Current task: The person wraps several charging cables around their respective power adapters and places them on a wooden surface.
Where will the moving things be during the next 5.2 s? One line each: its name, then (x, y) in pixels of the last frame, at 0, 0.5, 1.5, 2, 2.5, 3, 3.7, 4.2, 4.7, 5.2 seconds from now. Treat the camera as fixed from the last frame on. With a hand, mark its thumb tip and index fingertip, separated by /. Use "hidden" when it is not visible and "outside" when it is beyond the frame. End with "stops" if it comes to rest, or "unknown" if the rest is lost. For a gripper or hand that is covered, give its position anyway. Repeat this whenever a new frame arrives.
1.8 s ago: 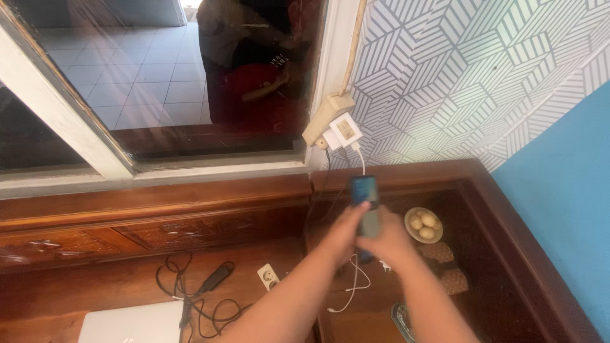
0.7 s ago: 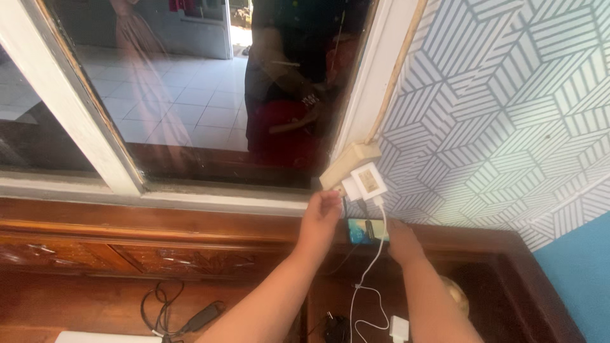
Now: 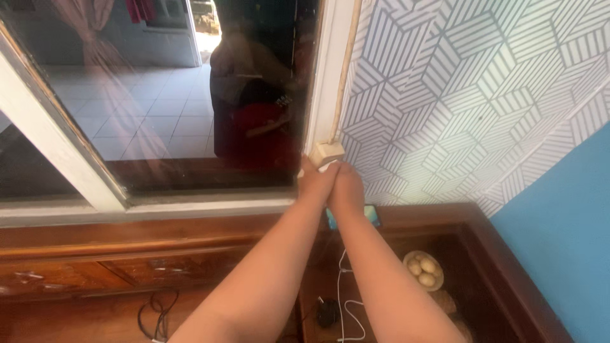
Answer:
large white charger with white cable: (333, 170) (336, 181) (346, 212) (288, 250) (234, 267) (139, 227) (159, 315) outside outside outside
left hand: (340, 163)/(300, 153) (347, 162)/(311, 154) (331, 202)/(343, 202) (287, 227)/(310, 215) (242, 256)/(270, 229) (129, 225)/(168, 207) (193, 253)/(239, 247) (171, 269)/(214, 251) (222, 296)/(255, 271) (230, 287)/(275, 290)
right hand: (328, 172)/(336, 169) (325, 178)/(339, 174) (330, 221)/(342, 201) (317, 277)/(308, 273) outside outside outside outside (308, 324)/(296, 324) (260, 315)/(263, 298)

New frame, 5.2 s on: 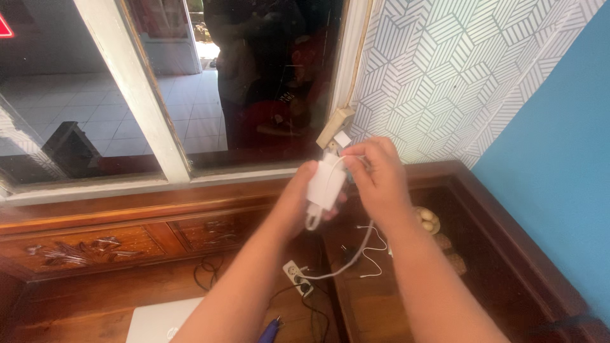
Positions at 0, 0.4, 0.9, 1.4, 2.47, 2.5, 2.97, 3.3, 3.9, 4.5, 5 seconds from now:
large white charger with white cable: (326, 184) (333, 170) (321, 166) (293, 159) (308, 185) (310, 187) (334, 228) (312, 223) (300, 221) (305, 195) (310, 190)
left hand: (320, 166)/(338, 175) (299, 158)/(323, 157) (318, 157)/(324, 154) (297, 154)/(298, 147) (316, 185)/(321, 174) (318, 186)/(323, 176) (338, 238)/(325, 218) (321, 215)/(307, 206) (304, 206)/(314, 199) (301, 209)/(304, 192) (295, 204)/(308, 188)
right hand: (346, 158)/(346, 154) (361, 172)/(357, 179) (331, 194)/(336, 196) (334, 242)/(325, 234) (351, 198)/(350, 193) (353, 197)/(353, 193) (331, 199)/(346, 195) (302, 201)/(309, 200) (296, 207)/(298, 206) (308, 210)/(299, 198) (303, 219)/(294, 205)

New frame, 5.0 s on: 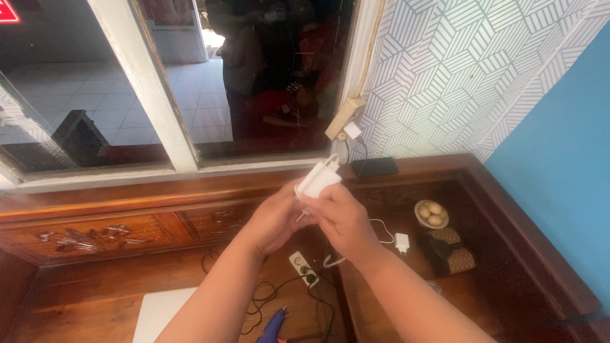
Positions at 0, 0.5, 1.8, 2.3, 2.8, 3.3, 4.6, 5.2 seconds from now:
large white charger with white cable: (318, 183) (322, 181) (332, 183) (342, 192) (342, 193) (341, 185) (335, 191) (335, 206)
left hand: (302, 197)/(316, 180) (300, 195)/(312, 175) (312, 192)/(325, 187) (321, 197)/(329, 183) (317, 189)/(323, 179) (323, 188)/(318, 176) (316, 200)/(318, 195) (332, 202)/(343, 208)
right hand: (311, 212)/(302, 198) (320, 213)/(313, 200) (339, 214)/(331, 208) (338, 178)/(344, 169) (313, 168)/(324, 164) (350, 206)/(335, 177) (345, 212)/(335, 183) (350, 220)/(335, 192)

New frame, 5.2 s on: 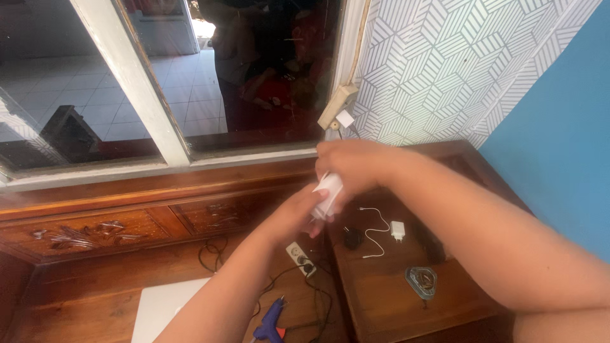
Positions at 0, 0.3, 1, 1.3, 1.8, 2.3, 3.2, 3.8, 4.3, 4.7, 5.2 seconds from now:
large white charger with white cable: (327, 195) (329, 193) (333, 191) (312, 191) (321, 173) (330, 190) (318, 180) (321, 184) (328, 200) (311, 183) (335, 186)
left hand: (324, 191)/(336, 197) (321, 187)/(335, 194) (336, 200)/(338, 196) (320, 185)/(324, 185) (319, 182)/(327, 179) (318, 183)/(332, 191) (303, 172)/(318, 188) (306, 172)/(327, 188) (323, 186)/(329, 202) (301, 169)/(321, 186) (318, 173)/(340, 185)
right hand: (343, 209)/(327, 181) (339, 201)/(327, 179) (321, 168)/(312, 166) (326, 191)/(320, 181) (328, 194)/(327, 190) (349, 219)/(348, 220) (326, 195)/(319, 185) (340, 215)/(332, 213) (330, 176)/(330, 172) (321, 199)/(306, 181) (366, 197)/(362, 187)

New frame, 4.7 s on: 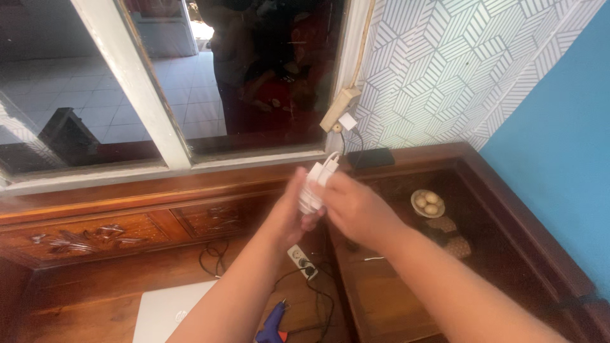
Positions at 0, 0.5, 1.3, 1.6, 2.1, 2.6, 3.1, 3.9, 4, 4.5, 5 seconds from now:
large white charger with white cable: (315, 187) (338, 190) (351, 200) (351, 203) (358, 215) (362, 221) (366, 220) (357, 212) (357, 211) (361, 209) (353, 193)
left hand: (303, 172)/(324, 190) (321, 177)/(343, 188) (343, 195)/(352, 199) (352, 205)/(351, 203) (360, 211)/(357, 219) (345, 200)/(362, 220) (351, 194)/(369, 221) (344, 186)/(362, 212) (343, 186)/(362, 210) (343, 187)/(365, 211) (331, 181)/(352, 198)
right hand: (325, 203)/(310, 186) (370, 201)/(366, 190) (375, 196)/(374, 178) (386, 197)/(387, 173) (363, 183)/(359, 176) (359, 202)/(352, 199) (377, 204)/(360, 200) (379, 213)/(372, 210) (383, 211)/(374, 208) (380, 188)/(371, 183) (382, 203)/(372, 178)

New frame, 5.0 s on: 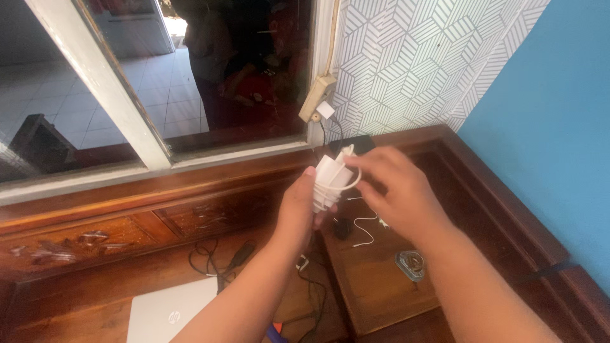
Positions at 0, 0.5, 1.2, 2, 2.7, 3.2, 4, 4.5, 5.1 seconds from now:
large white charger with white cable: (330, 181) (325, 181) (318, 192) (327, 197) (335, 205) (332, 205) (347, 218) (344, 219) (335, 215)
left hand: (309, 171)/(331, 187) (302, 169)/(335, 177) (313, 178)/(328, 184) (329, 197)/(339, 178) (332, 208)/(342, 189) (334, 203)/(345, 188) (356, 226)/(357, 218) (351, 219)/(354, 213) (330, 194)/(348, 198)
right hand: (357, 188)/(346, 164) (355, 193)/(346, 183) (360, 193)/(351, 185) (352, 184)/(350, 168) (361, 185)/(355, 174) (364, 212)/(353, 188) (374, 192)/(355, 182) (365, 159)/(363, 163) (361, 191)/(361, 185)

